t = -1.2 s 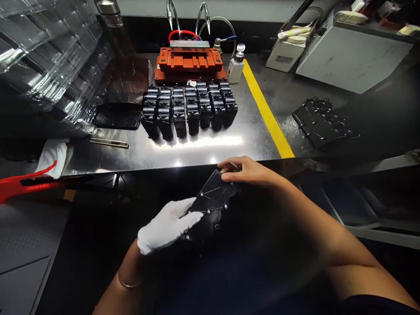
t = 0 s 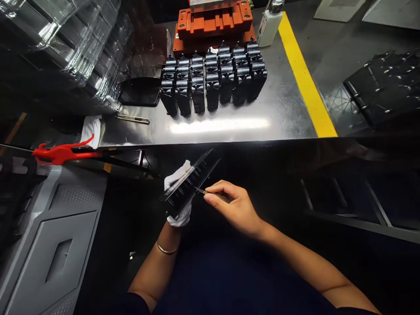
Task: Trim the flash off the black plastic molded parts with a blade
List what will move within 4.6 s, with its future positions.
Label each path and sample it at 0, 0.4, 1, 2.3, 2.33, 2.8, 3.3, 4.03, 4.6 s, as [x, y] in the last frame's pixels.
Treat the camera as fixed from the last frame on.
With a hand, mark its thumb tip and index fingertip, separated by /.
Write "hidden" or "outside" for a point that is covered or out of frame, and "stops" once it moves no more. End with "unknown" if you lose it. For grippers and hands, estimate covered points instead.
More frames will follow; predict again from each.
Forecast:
black plastic molded part: [190, 186] [192, 190] [186, 168] [146, 178] [147, 178] [179, 180] [195, 181] [199, 214] [201, 215]
slim metal craft knife: [211, 194] [218, 182] [227, 183] [217, 185] [217, 186] [229, 173] [233, 197] [258, 169] [243, 162]
left hand: [191, 174]/[191, 167] [188, 185]/[185, 182] [189, 168]/[191, 164] [165, 175]/[157, 167] [167, 175]/[158, 167] [182, 177]/[183, 169] [196, 176]/[195, 172] [202, 206]/[213, 200] [201, 205]/[221, 209]
right hand: [205, 194]/[206, 194] [216, 180]/[216, 181] [208, 183]/[211, 169] [215, 186]/[210, 186] [214, 188]/[209, 188] [221, 174]/[219, 176] [218, 201]/[214, 199] [242, 183]/[238, 181] [241, 166]/[234, 170]

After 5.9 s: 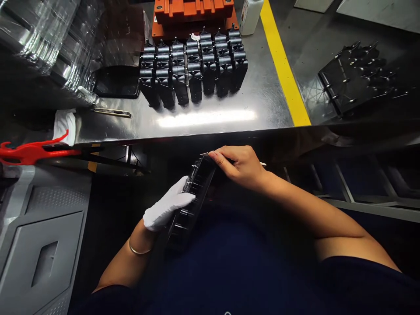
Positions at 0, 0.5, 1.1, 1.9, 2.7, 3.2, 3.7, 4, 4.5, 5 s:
black plastic molded part: [192, 199] [196, 199] [198, 181] [200, 180] [207, 204] [203, 196] [192, 190] [191, 186] [196, 194] [197, 194]
slim metal craft knife: [235, 160] [236, 164] [245, 170] [248, 169] [241, 172] [247, 177] [246, 167] [247, 168] [237, 172] [235, 174]
left hand: [197, 192]/[203, 184] [200, 187]/[203, 180] [202, 196]/[191, 172] [205, 194]/[189, 171] [198, 202]/[199, 188] [196, 199]/[197, 184] [191, 197]/[186, 180] [191, 193]/[182, 177] [194, 193]/[198, 183] [196, 193]/[197, 182]
right hand: [211, 154]/[212, 163] [215, 161]/[215, 169] [214, 188]/[231, 180] [214, 188]/[235, 183] [222, 173]/[228, 182] [226, 195]/[247, 194] [215, 205]/[233, 182] [213, 195]/[236, 180] [214, 210]/[228, 188] [217, 211]/[230, 187]

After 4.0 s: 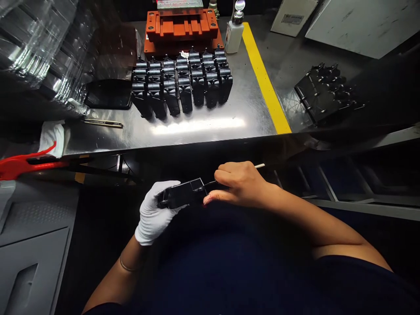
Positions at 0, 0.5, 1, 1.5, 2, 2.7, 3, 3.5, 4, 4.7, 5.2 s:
black plastic molded part: [183, 194] [188, 202] [189, 202] [191, 202] [191, 201] [191, 201] [195, 202] [196, 174] [183, 182] [183, 186] [181, 188]
slim metal craft knife: [234, 175] [225, 179] [224, 181] [226, 179] [225, 178] [226, 180] [222, 201] [228, 172] [207, 178] [209, 176] [208, 181]
left hand: [183, 202]/[174, 186] [186, 201]/[190, 191] [188, 202]/[189, 190] [190, 199]/[194, 190] [191, 196]/[196, 188] [192, 196]/[196, 189] [192, 202]/[194, 189] [175, 177]/[166, 169] [178, 178]/[185, 171] [184, 183]/[189, 175] [181, 186]/[183, 178]
right hand: [203, 203]/[226, 186] [204, 217]/[218, 194] [207, 218]/[220, 193] [205, 210]/[220, 188] [205, 209]/[216, 187] [204, 207]/[220, 190] [222, 217]/[233, 203] [210, 174]/[212, 179] [210, 178]/[201, 183] [206, 176]/[206, 178] [206, 183]/[205, 186]

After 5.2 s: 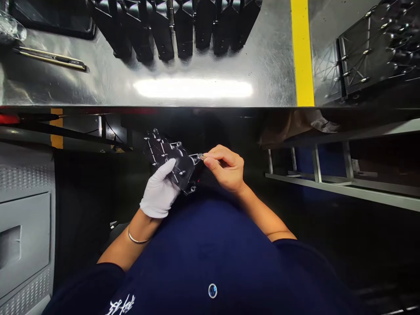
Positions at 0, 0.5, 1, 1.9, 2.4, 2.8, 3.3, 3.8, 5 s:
black plastic molded part: [174, 162] [166, 161] [173, 162] [176, 164] [184, 182] [178, 142] [162, 157] [150, 156] [173, 161]
slim metal craft knife: [207, 157] [205, 183] [209, 179] [208, 174] [234, 154] [236, 146] [218, 160] [203, 152] [209, 175]
left hand: [174, 159]/[176, 150] [175, 179]/[180, 157] [179, 170]/[180, 156] [178, 163]/[183, 160] unknown
right hand: [204, 160]/[202, 162] [204, 203]/[206, 189] [200, 195]/[212, 184] [201, 186]/[217, 179] [213, 172]/[208, 139] [208, 153]/[213, 134] [199, 165]/[196, 167] [192, 151]/[191, 151] [197, 197]/[214, 178]

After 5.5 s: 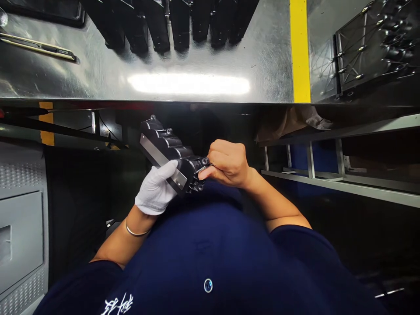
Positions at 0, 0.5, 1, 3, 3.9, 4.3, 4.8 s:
slim metal craft knife: [203, 167] [212, 158] [205, 146] [212, 141] [197, 149] [213, 141] [202, 153]
right hand: [197, 179]/[212, 169] [198, 174]/[209, 163] [211, 149]/[206, 157] [214, 146]/[205, 155] [195, 153]/[193, 161] [207, 148]/[202, 150] [205, 156]/[196, 157]

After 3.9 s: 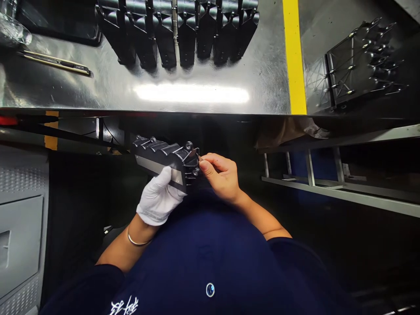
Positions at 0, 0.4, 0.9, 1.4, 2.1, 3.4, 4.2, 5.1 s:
black plastic molded part: [167, 163] [176, 165] [170, 164] [170, 163] [173, 164] [168, 164] [175, 166] [175, 163]
slim metal craft knife: [200, 158] [215, 151] [204, 162] [202, 162] [205, 167] [212, 164] [210, 166] [203, 163]
left hand: [169, 166]/[171, 145] [168, 169]/[177, 151] [166, 167]/[170, 148] [168, 169]/[172, 150] [169, 167]/[170, 156] [176, 166]/[176, 150] [180, 167]/[177, 155] [173, 165]/[176, 149]
right hand: [199, 162]/[196, 169] [210, 158]/[204, 159] [208, 165]/[198, 165] [205, 166]/[200, 170] [208, 170]/[202, 171] [216, 163]/[208, 165] [211, 169]/[206, 171] [202, 167]/[197, 171]

